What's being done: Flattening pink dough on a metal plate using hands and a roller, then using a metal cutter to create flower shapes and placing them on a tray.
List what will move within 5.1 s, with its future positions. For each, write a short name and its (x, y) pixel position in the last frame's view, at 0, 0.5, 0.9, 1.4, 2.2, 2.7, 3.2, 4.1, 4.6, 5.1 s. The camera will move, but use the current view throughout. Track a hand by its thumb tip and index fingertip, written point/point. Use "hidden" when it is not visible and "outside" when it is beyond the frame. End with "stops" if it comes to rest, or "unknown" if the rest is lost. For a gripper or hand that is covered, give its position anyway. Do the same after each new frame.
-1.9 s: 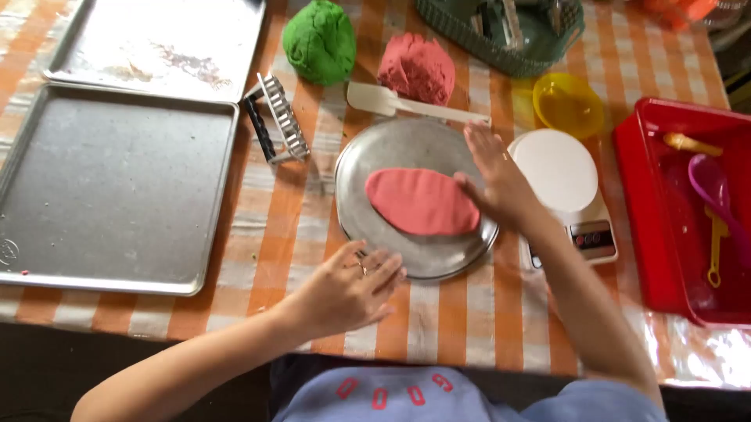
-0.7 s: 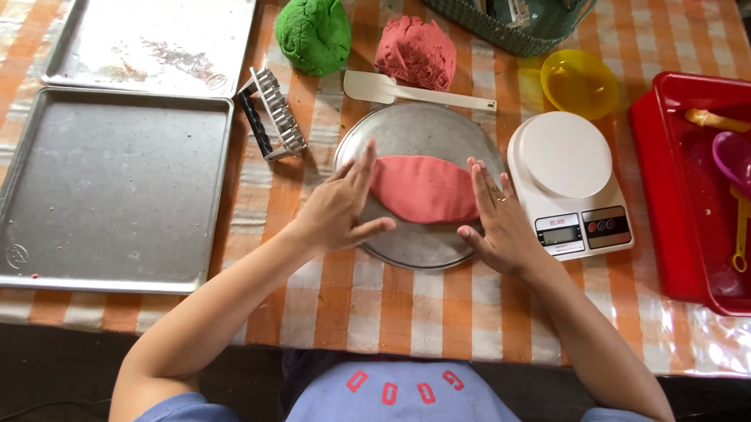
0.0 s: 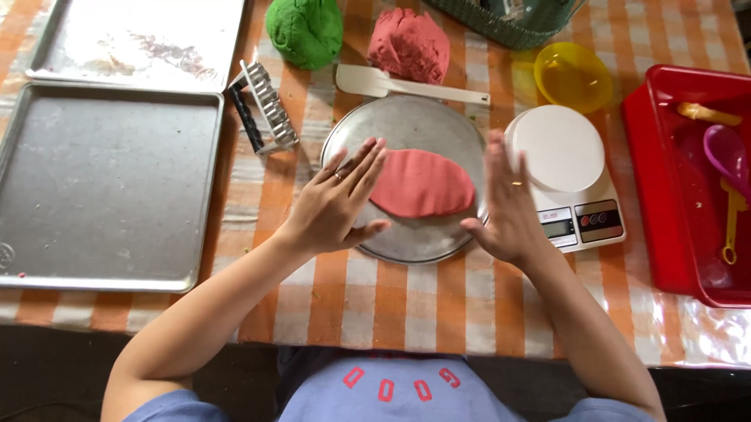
flattened oval of pink dough: (418, 183) (408, 183) (403, 184) (398, 185) (396, 187) (394, 190) (392, 193) (400, 192) (405, 191) (406, 194)
left hand: (393, 225)/(388, 153) (394, 230)/(393, 163) (389, 222)/(386, 165) (386, 220)/(381, 166) (386, 221)/(381, 165) (388, 222)/(380, 160) (390, 221)/(362, 142) (368, 255)/(361, 166) (368, 248)/(365, 170) (368, 248)/(365, 167)
right hand: (458, 228)/(490, 147) (438, 234)/(464, 165) (436, 224)/(446, 160) (446, 190)/(471, 118) (411, 212)/(414, 144) (399, 194)/(413, 114) (391, 208)/(404, 119) (358, 205)/(342, 142) (356, 172)/(358, 108) (345, 181)/(318, 144)

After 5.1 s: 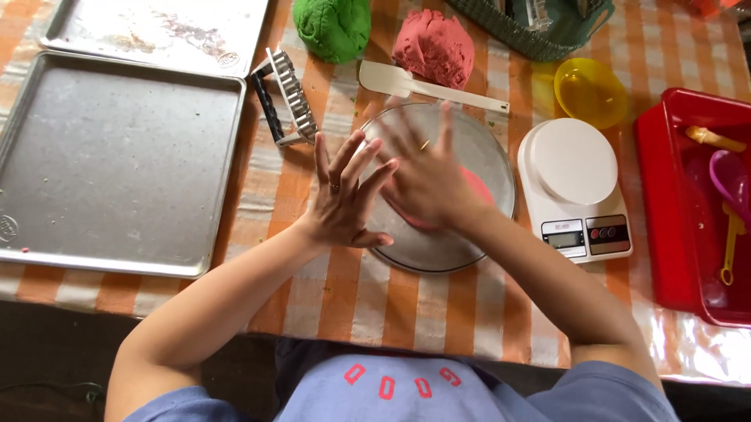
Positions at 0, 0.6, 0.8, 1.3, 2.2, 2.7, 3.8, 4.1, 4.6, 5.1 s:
round metal plate: (431, 186) (431, 186) (431, 186) (431, 186) (443, 192) stops
right hand: (372, 176)/(352, 136) (360, 160)/(343, 114) (348, 173)/(337, 124) (363, 147)/(348, 73) (379, 114)/(387, 55) (357, 151)/(359, 82) (415, 158)/(439, 101) (467, 131)/(491, 61) (446, 154)/(482, 85) (398, 167)/(411, 115)

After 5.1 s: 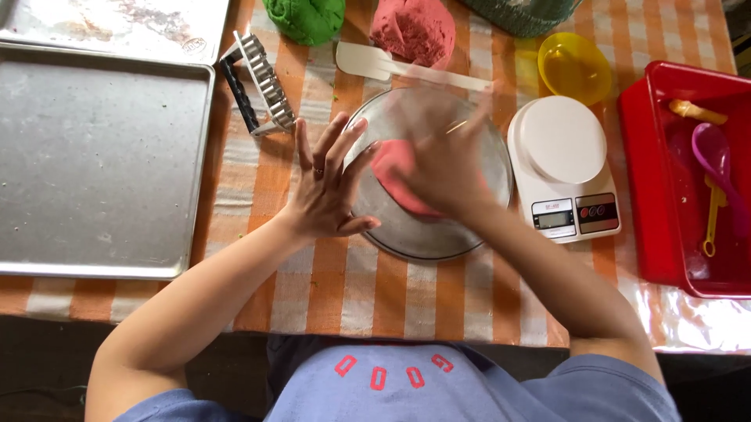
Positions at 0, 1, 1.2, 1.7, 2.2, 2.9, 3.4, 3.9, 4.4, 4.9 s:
right hand: (378, 154)/(388, 98) (392, 148)/(406, 90) (427, 115)/(443, 59) (418, 138)/(418, 110) (406, 104)/(422, 57) (466, 83)/(484, 40) (451, 110)/(461, 75) (475, 132)/(490, 94) (513, 117)/(517, 86) (521, 116)/(524, 88)

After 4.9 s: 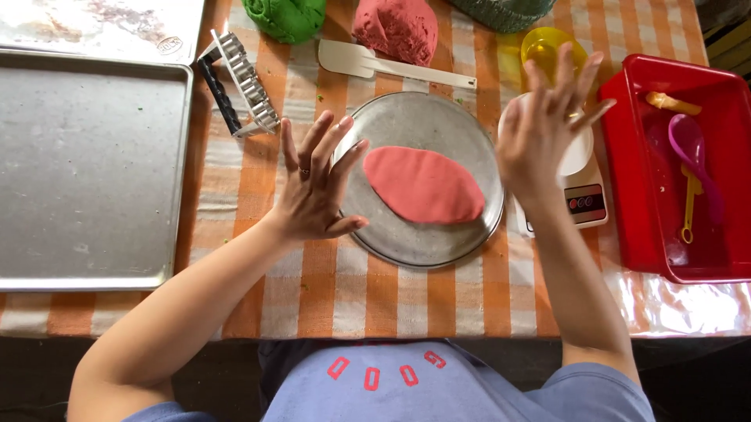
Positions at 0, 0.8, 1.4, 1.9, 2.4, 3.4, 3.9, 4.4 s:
right hand: (506, 112)/(509, 84) (448, 189)/(465, 120) (401, 213)/(406, 147) (386, 183)/(390, 125) (364, 169)/(360, 108) (364, 118)/(376, 34) (332, 139)/(336, 75) (360, 124)/(359, 82)

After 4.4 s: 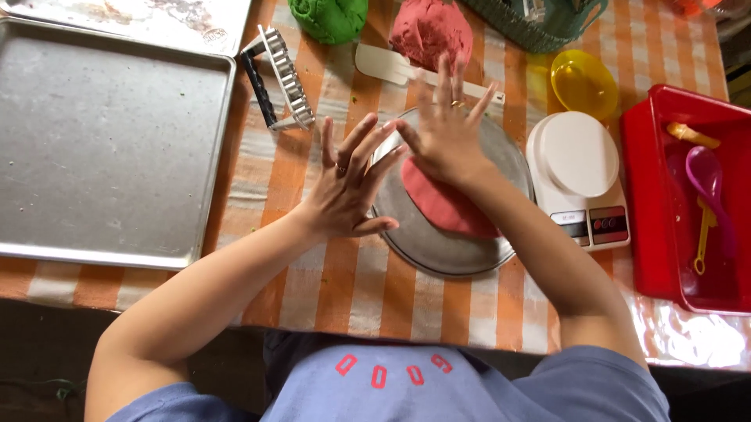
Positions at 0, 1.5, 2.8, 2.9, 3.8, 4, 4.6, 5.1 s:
right hand: (395, 130)/(396, 90) (457, 153)/(467, 137) (456, 187)/(496, 208) (437, 199)/(472, 213) (449, 191)/(460, 209) (479, 183)/(485, 205) (489, 203)/(497, 221) (485, 210)/(493, 228)

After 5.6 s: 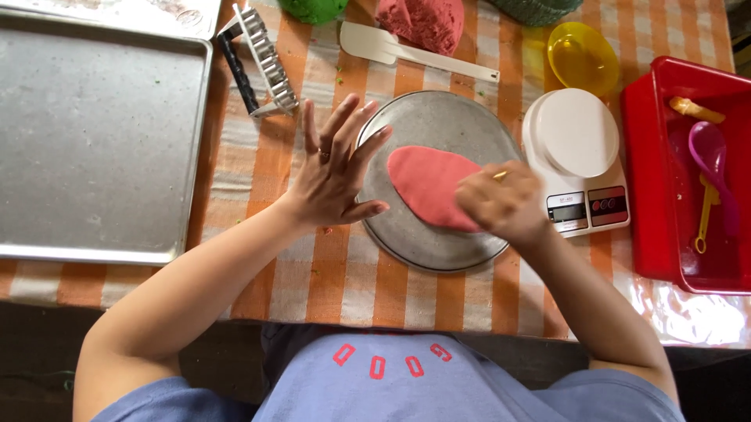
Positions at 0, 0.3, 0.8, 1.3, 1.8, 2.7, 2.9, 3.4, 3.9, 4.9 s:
left hand: (391, 209)/(393, 127) (391, 209)/(392, 128) (390, 211)/(392, 129) (390, 210)/(392, 128) (391, 209)/(394, 127) (391, 208)/(392, 127) (392, 207)/(393, 127) (393, 209)/(394, 129) (392, 209)/(394, 128) (404, 210)/(409, 150)
right hand: (455, 194)/(466, 205) (468, 184)/(474, 202) (414, 208)/(433, 216) (446, 172)/(460, 192) (452, 156)/(481, 176) (494, 148)/(522, 178) (485, 144)/(515, 171) (478, 133)/(511, 162) (436, 179)/(480, 203) (420, 216)/(445, 153)

